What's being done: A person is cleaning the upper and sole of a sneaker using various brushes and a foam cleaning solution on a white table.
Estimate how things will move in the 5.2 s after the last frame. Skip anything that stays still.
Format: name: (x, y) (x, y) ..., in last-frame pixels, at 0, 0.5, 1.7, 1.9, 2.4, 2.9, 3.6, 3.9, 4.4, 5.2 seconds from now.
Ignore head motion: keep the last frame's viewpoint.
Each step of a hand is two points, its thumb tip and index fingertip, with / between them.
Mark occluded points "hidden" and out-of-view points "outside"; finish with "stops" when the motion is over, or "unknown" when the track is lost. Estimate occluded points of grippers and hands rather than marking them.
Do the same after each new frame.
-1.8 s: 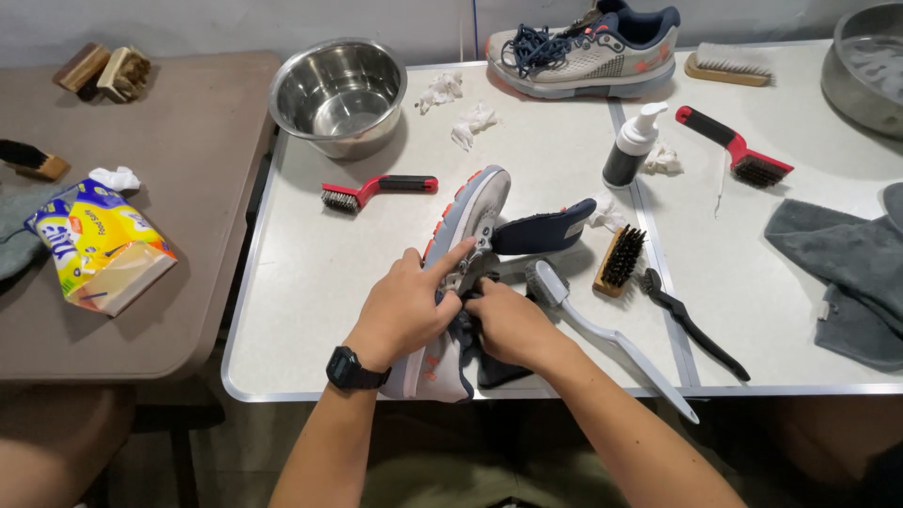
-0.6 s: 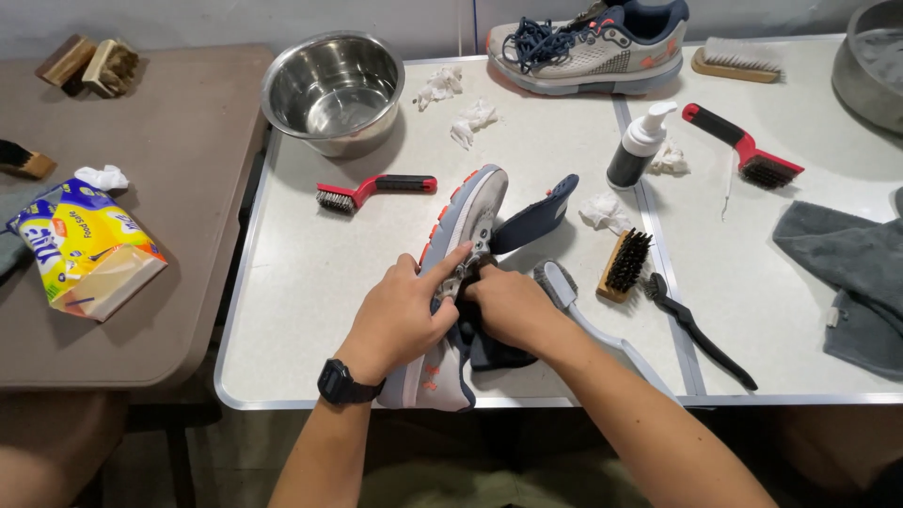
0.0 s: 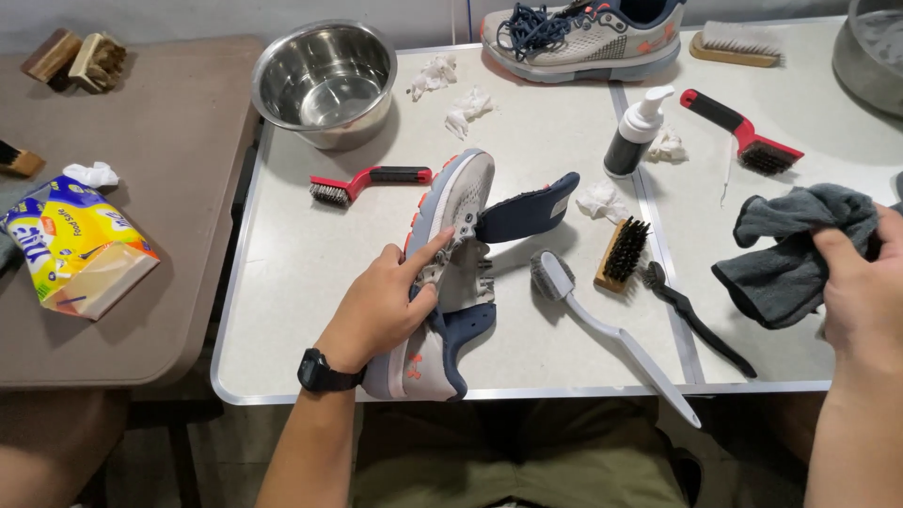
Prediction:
dark grey cloth: (790, 254) (758, 277) stops
right hand: (818, 227)/(836, 206) (705, 238)/(724, 206) (459, 254)/(460, 261) (463, 253)/(466, 262) (456, 277)/(461, 286) (463, 293)/(466, 307) (456, 282)/(454, 291) (458, 295)/(457, 305) (462, 247)/(464, 257) (448, 270)/(456, 283)

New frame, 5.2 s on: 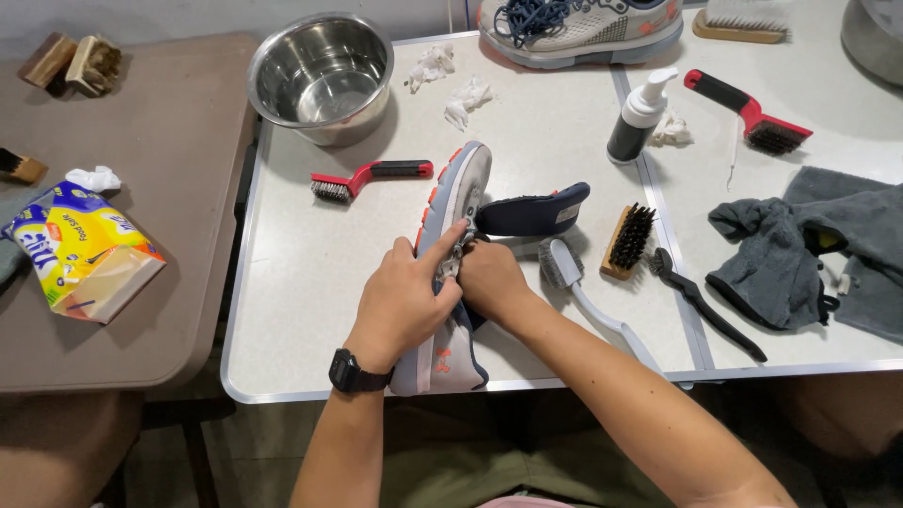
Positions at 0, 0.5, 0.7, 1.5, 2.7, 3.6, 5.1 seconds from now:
unlaced grey sneaker: (447, 271) (446, 270) (449, 270) (448, 271) (450, 269) (418, 314) (440, 304)
left hand: (449, 280)/(457, 223) (448, 279)/(456, 222) (447, 280)/(455, 222) (449, 280)/(456, 221) (445, 279)/(452, 219) (384, 316)/(385, 258) (402, 323)/(389, 266)
right hand: (455, 264)/(464, 277) (467, 294)/(470, 305) (473, 299)/(468, 305) (465, 238)/(467, 245) (468, 291)/(463, 289) (681, 267)/(679, 244) (491, 335)/(499, 335)

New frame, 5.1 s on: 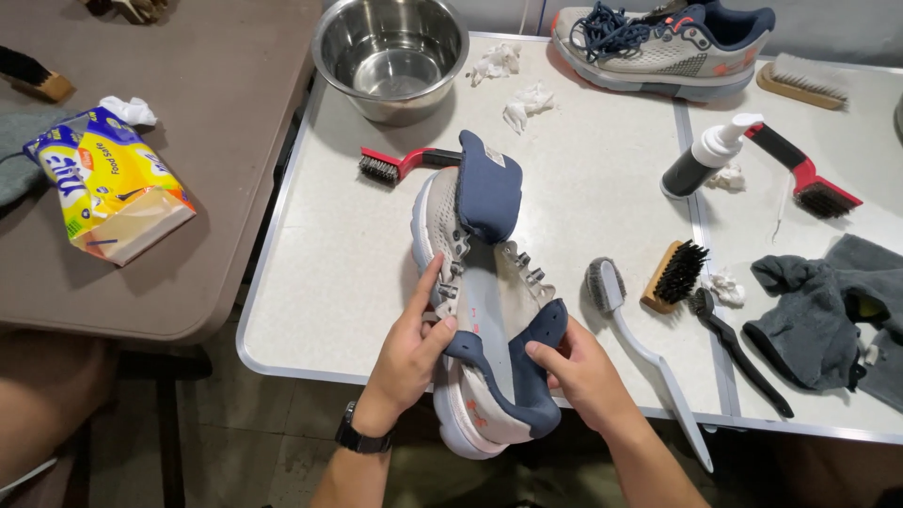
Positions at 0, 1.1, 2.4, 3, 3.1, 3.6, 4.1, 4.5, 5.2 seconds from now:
unlaced grey sneaker: (484, 303) (488, 305) (521, 308) (490, 268) (486, 267) (487, 270) (494, 274) (506, 259) (511, 264)
left hand: (451, 317)/(440, 256) (458, 315)/(445, 253) (447, 324)/(438, 337) (460, 312)/(456, 278) (452, 314)/(450, 277) (431, 300)/(445, 277) (454, 216)/(493, 180) (473, 267)/(475, 187) (522, 253)/(541, 216)
right hand: (528, 342)/(533, 343) (539, 326)/(558, 328) (571, 296)/(555, 278) (517, 283)/(499, 265) (505, 293)/(490, 269) (496, 301)/(486, 270) (498, 324)/(489, 289) (535, 311)/(528, 290) (558, 290)/(560, 276)

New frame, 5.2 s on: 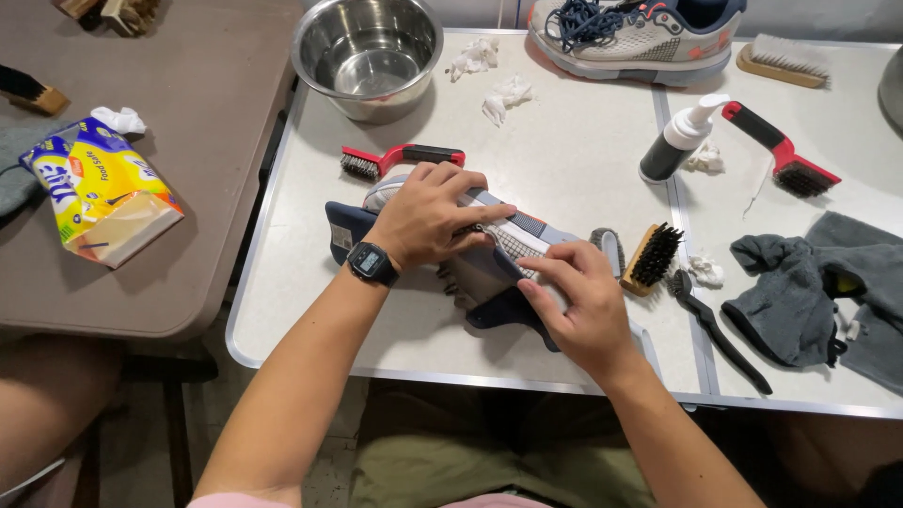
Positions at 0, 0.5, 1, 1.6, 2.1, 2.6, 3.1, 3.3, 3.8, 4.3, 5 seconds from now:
foam pump bottle: (677, 141) (677, 141) (677, 141) (677, 141) (677, 141) (670, 256) (488, 322) (480, 315) (474, 318) (489, 334) (502, 353)
long-handled light grey brush: (638, 332) (638, 332) (655, 306) (624, 316) stops
left hand: (495, 246)/(513, 209) (484, 261)/(513, 226) (482, 272)/(513, 221) (484, 269)/(514, 220) (488, 259)/(515, 217) (501, 242)/(517, 206) (504, 248)/(520, 207) stops
right hand: (526, 280)/(528, 267) (621, 369)/(651, 347) (660, 337)/(663, 314) (628, 341)/(633, 308) (663, 171)/(774, 114) (664, 251)/(733, 176) (450, 290)/(488, 251) (446, 283)/(480, 245) (439, 284)/(470, 256) (460, 301)/(485, 265) (485, 321)/(496, 308)

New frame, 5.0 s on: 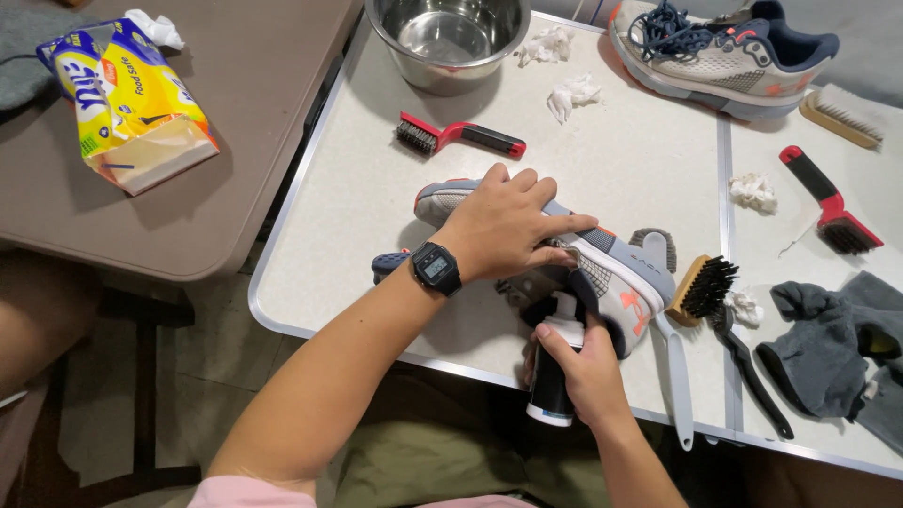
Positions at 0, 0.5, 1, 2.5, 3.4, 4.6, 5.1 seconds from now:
foam pump bottle: (555, 360) (561, 365) (690, 432) (760, 185) stops
long-handled light grey brush: (670, 336) (670, 336) (670, 336) (660, 330) (581, 335) (564, 338) (635, 322)
left hand: (574, 257)/(595, 218) (573, 259)/(595, 218) (574, 254)/(594, 216) (554, 253)/(584, 215) (555, 248)/(570, 203) (555, 254)/(574, 208) (564, 243)/(574, 199)
right hand: (539, 323)/(546, 310) (539, 324)/(568, 349) (660, 423)/(663, 393) (644, 359)/(668, 345) (622, 396)/(598, 343) (606, 385)/(575, 336) (655, 371)/(631, 333)

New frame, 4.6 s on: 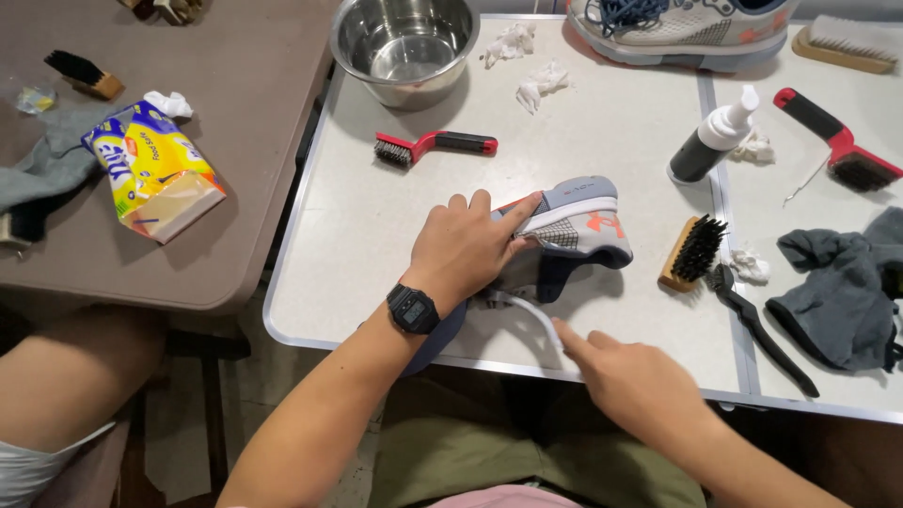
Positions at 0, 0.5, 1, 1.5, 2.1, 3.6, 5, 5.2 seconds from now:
unlaced grey sneaker: (522, 243) (521, 241) (534, 231) (533, 231) (533, 234) (535, 236) (538, 232) (535, 227)
long-handled light grey brush: (547, 325) (614, 300) (611, 293) (555, 329) (624, 290) (587, 272) (597, 265) (579, 280)
left hand: (526, 245)/(535, 198) (532, 232)/(534, 189) (545, 212)/(538, 177) stops
right hand: (596, 366)/(559, 321) (641, 346)/(616, 312) (630, 349)/(615, 312) (600, 375)/(577, 328) (635, 330)/(623, 306) (619, 270)/(611, 268) (654, 276)/(652, 282) (628, 296)/(630, 303)

